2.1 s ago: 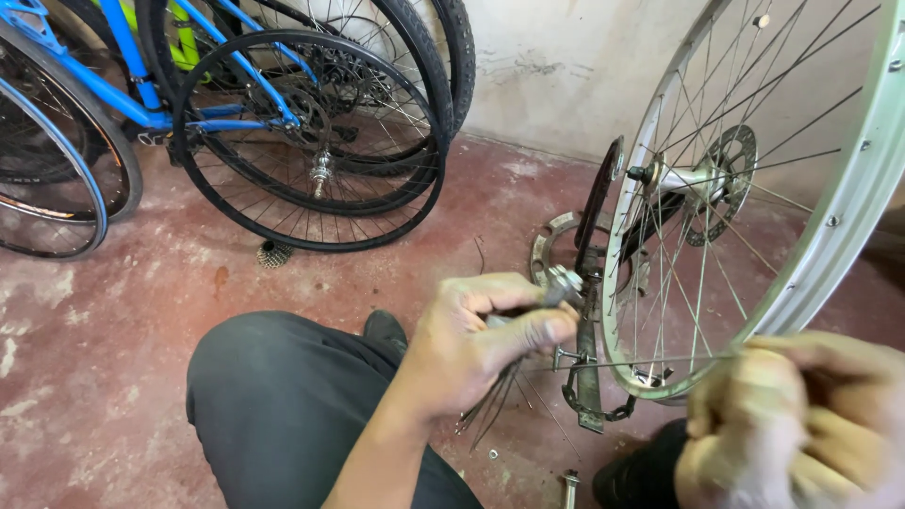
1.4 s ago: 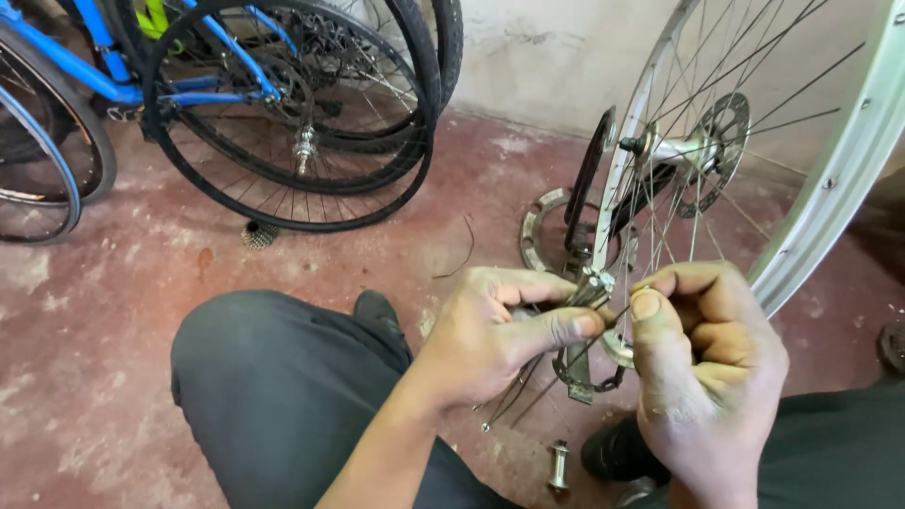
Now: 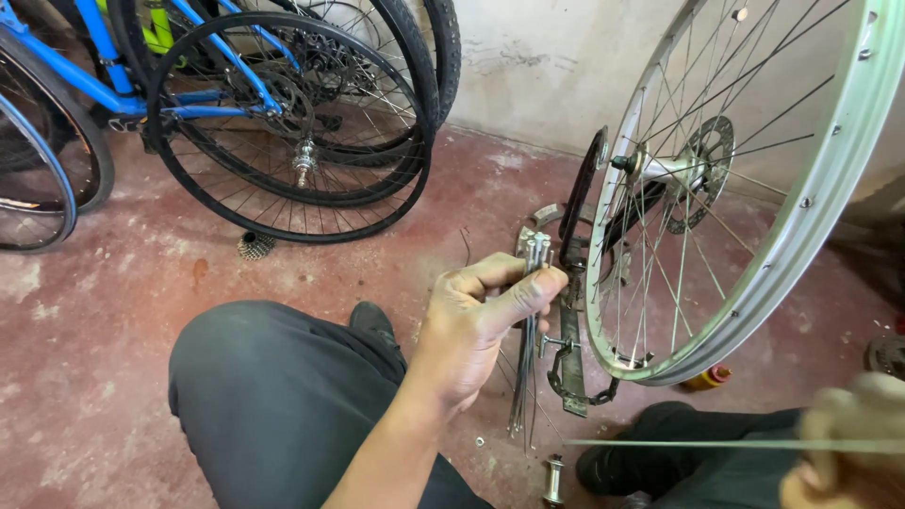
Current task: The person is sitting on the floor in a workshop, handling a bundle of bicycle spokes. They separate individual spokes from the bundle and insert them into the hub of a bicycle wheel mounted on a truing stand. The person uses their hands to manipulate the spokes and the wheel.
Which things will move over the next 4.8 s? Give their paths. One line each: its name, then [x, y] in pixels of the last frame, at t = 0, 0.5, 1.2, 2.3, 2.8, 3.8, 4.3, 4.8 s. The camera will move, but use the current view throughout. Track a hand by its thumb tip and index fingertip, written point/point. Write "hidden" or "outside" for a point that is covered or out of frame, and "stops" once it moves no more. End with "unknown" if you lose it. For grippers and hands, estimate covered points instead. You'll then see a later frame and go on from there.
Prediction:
bundle of bicycle spokes: [529, 332] [545, 348] [564, 369] [498, 345] [515, 360] [461, 289] stops
single metal spoke: [728, 444] [745, 490] hidden [725, 342] [791, 376] [482, 237] [475, 237] [486, 242]
single metal spoke: hidden hidden hidden [754, 383] [768, 403] [481, 239] [473, 238] [483, 242]
left hand: [550, 284]/[559, 287] [584, 306]/[590, 309] [614, 356]/[609, 342] [419, 231]/[452, 262] [616, 330]/[602, 351] [462, 214]/[483, 206] [445, 217]/[465, 205] [467, 226]/[484, 216]
right hand: [839, 438]/[837, 435] [820, 483]/[888, 469] [639, 336]/[633, 331] outside outside/[895, 385] [614, 349]/[582, 352] [603, 396]/[582, 388] [592, 398]/[581, 371]

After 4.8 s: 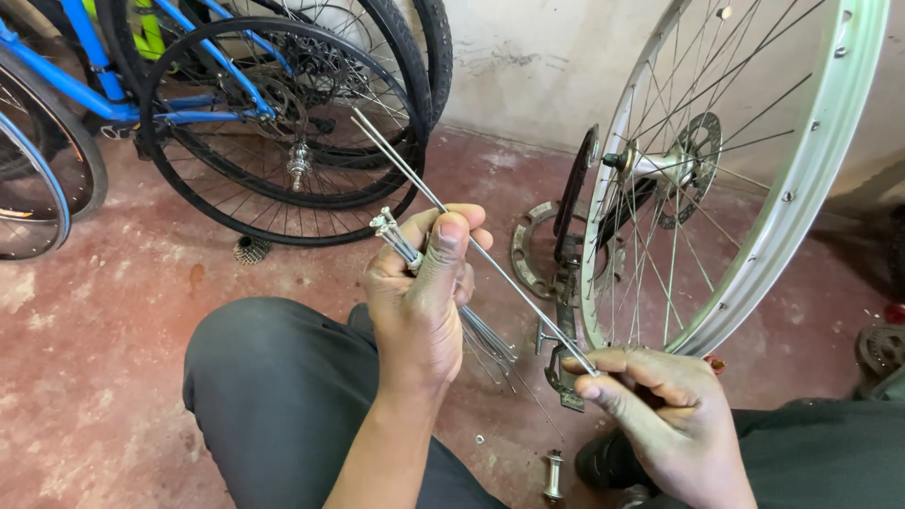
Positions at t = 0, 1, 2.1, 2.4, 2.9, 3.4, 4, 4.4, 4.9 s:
bundle of bicycle spokes: [445, 294] [450, 304] [453, 307] [453, 307] [454, 308] [410, 291] [411, 298] stops
single metal spoke: [474, 243] [503, 249] [521, 254] [521, 254] [522, 254] [447, 241] [446, 247] [449, 248] [455, 245]
single metal spoke: [471, 243] [501, 249] [518, 254] [518, 254] [519, 254] [444, 242] [443, 249] [448, 250] [453, 246]
left hand: [453, 228]/[471, 218] [498, 260]/[499, 233] [515, 277]/[508, 257] [513, 277]/[505, 257] [513, 279]/[504, 258] [414, 218]/[420, 203] [412, 219]/[418, 205] [420, 220]/[425, 205] [425, 220]/[433, 208]
right hand: [581, 394]/[571, 368] [558, 388]/[562, 395] [559, 385]/[560, 392] [557, 384]/[559, 392] [555, 384]/[556, 393] [552, 408]/[546, 383] [543, 403]/[548, 387] stops

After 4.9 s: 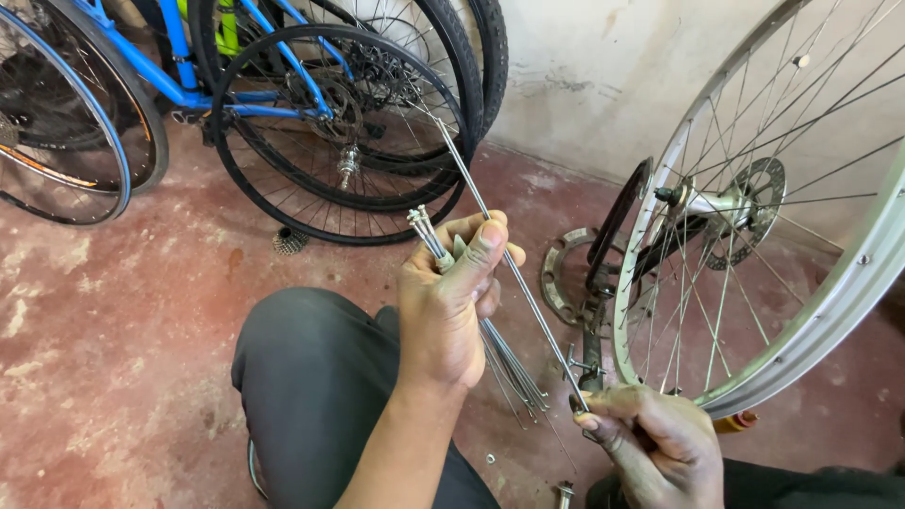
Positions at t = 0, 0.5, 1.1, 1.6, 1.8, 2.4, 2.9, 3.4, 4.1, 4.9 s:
bundle of bicycle spokes: [474, 308] [479, 297] [498, 296] [530, 310] [541, 325] [555, 355] stops
single metal spoke: [511, 262] [533, 258] [563, 272] [597, 303] [603, 333] [637, 358] [640, 363] [640, 362] [639, 364] [635, 372]
single metal spoke: [509, 263] [532, 260] [560, 272] [595, 303] [602, 333] [635, 358] [638, 363] [639, 362] [638, 364] [634, 372]
left hand: [492, 235]/[497, 225] [532, 266]/[528, 246] [566, 284]/[566, 268] [595, 318]/[594, 311] [608, 340]/[608, 330] [626, 382]/[620, 370] [627, 388]/[629, 374] [625, 387]/[628, 375] [626, 388]/[626, 374] [626, 399]/[631, 380]
right hand: [579, 427]/[586, 416] [589, 404]/[575, 374] [621, 387]/[612, 364] [721, 341]/[685, 300] [752, 329]/[721, 297] [757, 306]/[731, 286] [778, 310]/[752, 283] [772, 315]/[744, 295] [766, 321]/[738, 299] [779, 320]/[761, 300]

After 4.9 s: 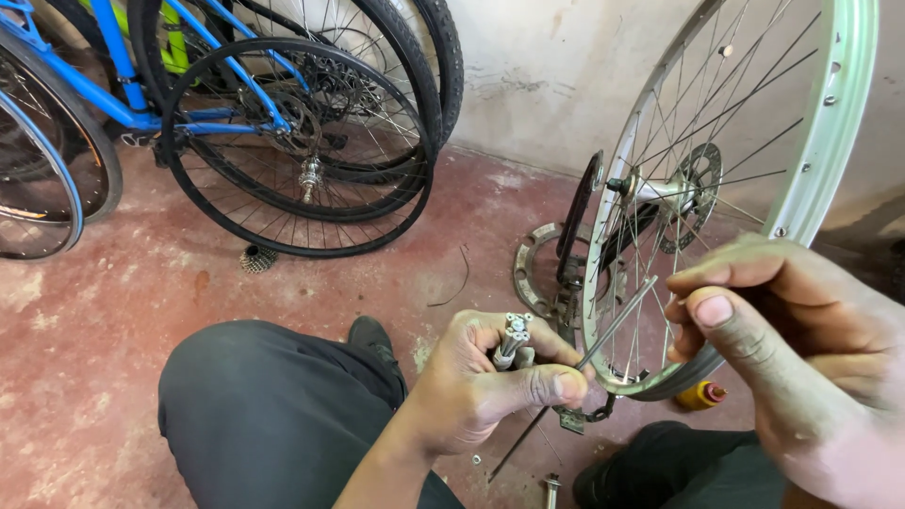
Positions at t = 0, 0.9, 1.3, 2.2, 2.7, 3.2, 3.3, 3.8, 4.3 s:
bundle of bicycle spokes: [503, 359] [513, 373] [516, 372] [515, 376] [507, 367] [509, 368] [508, 365] stops
single metal spoke: [578, 366] [591, 389] [592, 391] [591, 394] [593, 385] [594, 386] [591, 381] [587, 373] [588, 372]
single metal spoke: [577, 366] [589, 389] [591, 391] [590, 394] [590, 385] [592, 386] [588, 381] [584, 373] [585, 371]
left hand: [570, 393]/[576, 374] [581, 415]/[586, 399] [581, 417]/[587, 401] [581, 419]/[591, 404] [574, 408]/[581, 398] [575, 405]/[580, 396] [573, 403]/[577, 393] [569, 399]/[576, 389] [571, 399]/[579, 384]
right hand: [711, 305]/[695, 286] [723, 299]/[695, 276] [719, 301]/[699, 277] [726, 301]/[706, 287] [699, 325]/[703, 355] [685, 318]/[727, 378] [701, 327]/[709, 342] [672, 324]/[731, 372] [679, 338]/[687, 353]

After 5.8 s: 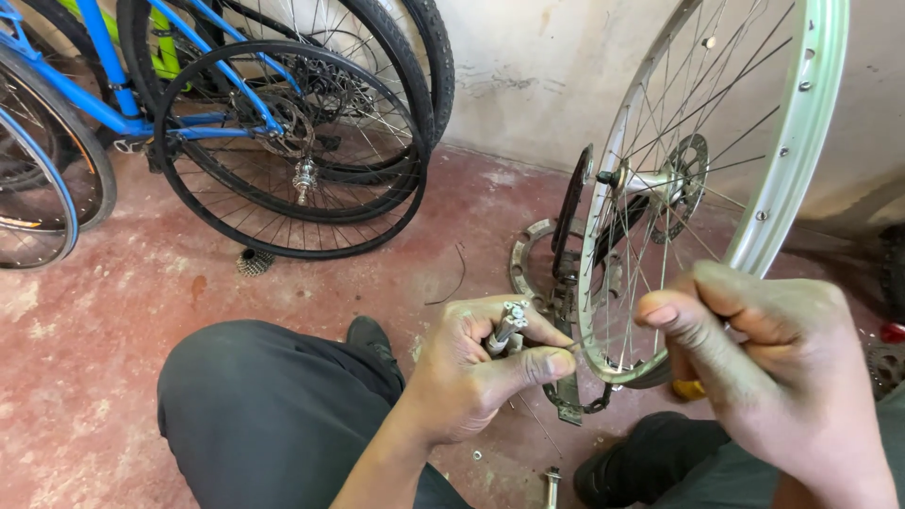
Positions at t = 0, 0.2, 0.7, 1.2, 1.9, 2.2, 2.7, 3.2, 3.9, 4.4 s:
bundle of bicycle spokes: [498, 342] [495, 340] [495, 341] [491, 340] [492, 338] [492, 337] [456, 325] [442, 322] [420, 310] [430, 289]
single metal spoke: [577, 344] [578, 342] [577, 344] [575, 340] [574, 335] [573, 333] [473, 275] [455, 271] [417, 275] [452, 260]
single metal spoke: hidden hidden hidden hidden hidden hidden [468, 283] [453, 281] [418, 279] [454, 265]
left hand: [565, 367]/[563, 359] [560, 364]/[560, 356] [562, 367]/[561, 361] [557, 361]/[553, 354] [560, 358]/[558, 353] [560, 354]/[557, 350] [469, 270]/[477, 262] [446, 261]/[451, 258] [358, 240]/[397, 242] [411, 240]/[438, 226]
right hand: [644, 309]/[672, 356] [652, 321]/[647, 320] [661, 317]/[673, 339] [654, 305]/[683, 358] [658, 286]/[666, 310] [660, 281]/[674, 327] [497, 368]/[515, 311] [480, 358]/[465, 356] [475, 346]/[453, 364] [486, 337]/[462, 351]

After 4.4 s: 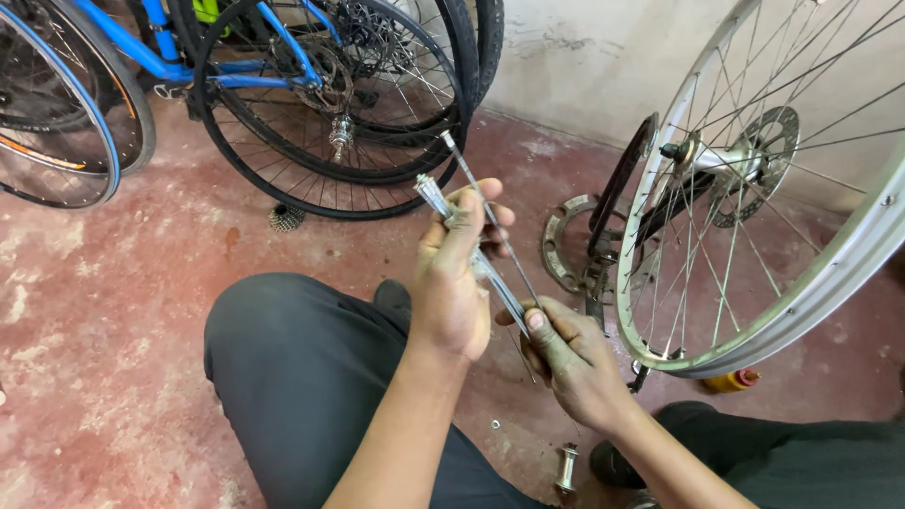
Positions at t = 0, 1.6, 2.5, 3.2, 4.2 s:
bundle of bicycle spokes: [478, 259] [468, 360] [473, 370] [497, 244] [611, 334]
single metal spoke: [499, 230] [519, 371] hidden hidden hidden
single metal spoke: [501, 236] [512, 378] hidden hidden hidden
left hand: [467, 204]/[494, 191] [460, 345]/[459, 350] [473, 359]/[470, 359] [500, 248]/[503, 253] [624, 337]/[641, 349]
right hand: [530, 313]/[501, 325] [533, 388]/[541, 389] [511, 387]/[517, 385] [500, 346]/[502, 346] [713, 281]/[725, 242]

